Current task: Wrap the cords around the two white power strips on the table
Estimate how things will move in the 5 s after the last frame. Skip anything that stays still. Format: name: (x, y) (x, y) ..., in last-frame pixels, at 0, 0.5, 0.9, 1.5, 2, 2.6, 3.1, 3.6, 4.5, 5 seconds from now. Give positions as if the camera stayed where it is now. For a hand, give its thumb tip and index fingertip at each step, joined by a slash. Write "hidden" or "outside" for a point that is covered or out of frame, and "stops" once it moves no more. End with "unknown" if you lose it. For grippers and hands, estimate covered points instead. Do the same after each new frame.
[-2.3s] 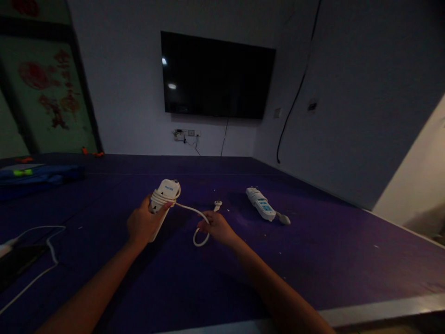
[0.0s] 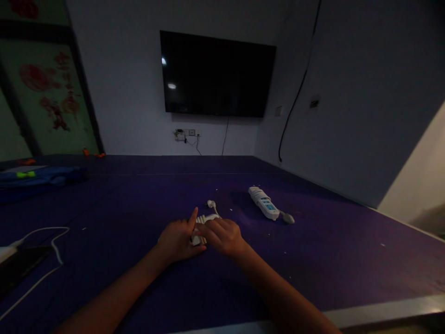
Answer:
white power strip with white cord: (198, 232) (199, 242) (201, 243) (203, 246) (201, 244) (202, 246) (199, 240) (191, 221) (177, 212) (189, 219)
left hand: (206, 248)/(197, 213) (203, 265)/(197, 236) (206, 267)/(206, 218) (206, 270)/(209, 220) (203, 272)/(209, 223) (205, 259)/(212, 226) (201, 256)/(200, 214) (192, 229)/(189, 204) (179, 206)/(174, 203) (188, 217)/(185, 206)
right hand: (202, 232)/(196, 228) (201, 221)/(200, 220) (204, 218)/(203, 220) (205, 217)/(205, 220) (204, 214)/(205, 217) (205, 215)/(206, 218) (207, 213)/(201, 219) (196, 222)/(196, 226) (194, 230)/(198, 230) (196, 234)/(203, 231)

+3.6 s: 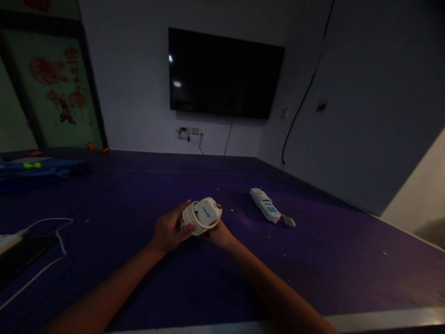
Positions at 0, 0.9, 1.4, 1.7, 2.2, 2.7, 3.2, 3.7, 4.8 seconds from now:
white power strip with white cord: (192, 220) (179, 210) (191, 218) (195, 228) (194, 231) (175, 210) (196, 238) (203, 245) (193, 223)
left hand: (193, 227)/(191, 203) (181, 205)/(176, 201) (189, 215)/(186, 204) (198, 261)/(195, 212) (203, 249)/(196, 218) (184, 217)/(170, 203) (199, 259)/(199, 225) (204, 271)/(206, 216) (201, 242)/(190, 201)
right hand: (197, 220)/(196, 225) (194, 229)/(198, 229) (197, 233)/(203, 230) (194, 244)/(202, 233) (194, 246)/(201, 236) (208, 226)/(200, 215) (213, 213)/(202, 213) (212, 212)/(205, 209) (197, 219)/(196, 216)

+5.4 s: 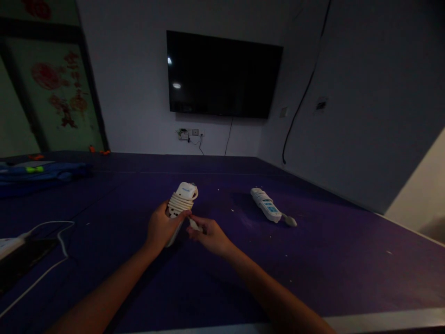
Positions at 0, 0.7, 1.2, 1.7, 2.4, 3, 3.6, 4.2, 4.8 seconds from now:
white power strip with white cord: (178, 209) (185, 211) (197, 212) (206, 207) (245, 205) stops
left hand: (188, 210)/(176, 207) (182, 207)/(181, 200) (187, 214)/(183, 201) (194, 219)/(191, 204) (196, 225)/(194, 208) (200, 231)/(198, 211) (202, 233)/(201, 212) (201, 232)/(201, 213) (211, 252)/(210, 244)
right hand: (188, 233)/(183, 222) (194, 227)/(193, 214) (194, 234)/(205, 203) (204, 224)/(215, 197) (242, 210)/(257, 200) (246, 210)/(264, 198) (239, 209)/(256, 198) (240, 204)/(256, 194) (196, 243)/(182, 225)

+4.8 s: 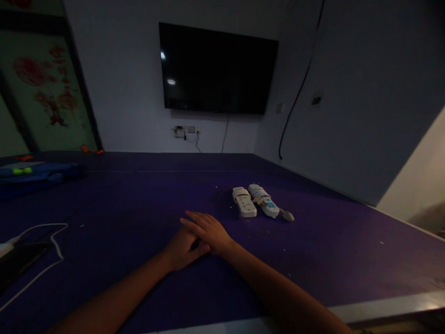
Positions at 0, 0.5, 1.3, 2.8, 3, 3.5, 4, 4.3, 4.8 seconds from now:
left hand: (210, 250)/(209, 241) (212, 256)/(208, 252) (212, 257)/(208, 254) stops
right hand: (194, 241)/(180, 223) (196, 243)/(183, 231) stops

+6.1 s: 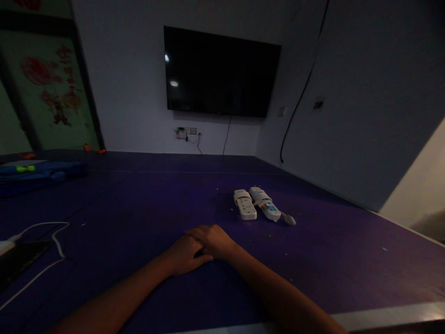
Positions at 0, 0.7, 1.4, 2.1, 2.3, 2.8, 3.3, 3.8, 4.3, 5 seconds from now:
left hand: (211, 261)/(207, 260) (194, 236)/(196, 234) (194, 243)/(196, 240) (193, 240)/(195, 237) (193, 241)/(196, 237) (194, 242)/(196, 239) (194, 240)/(196, 237) (194, 243)/(197, 240) (194, 240)/(196, 238) (195, 239)/(196, 239)
right hand: (197, 248)/(185, 235) (204, 234)/(202, 224) (203, 237)/(203, 229) (204, 234)/(203, 227) stops

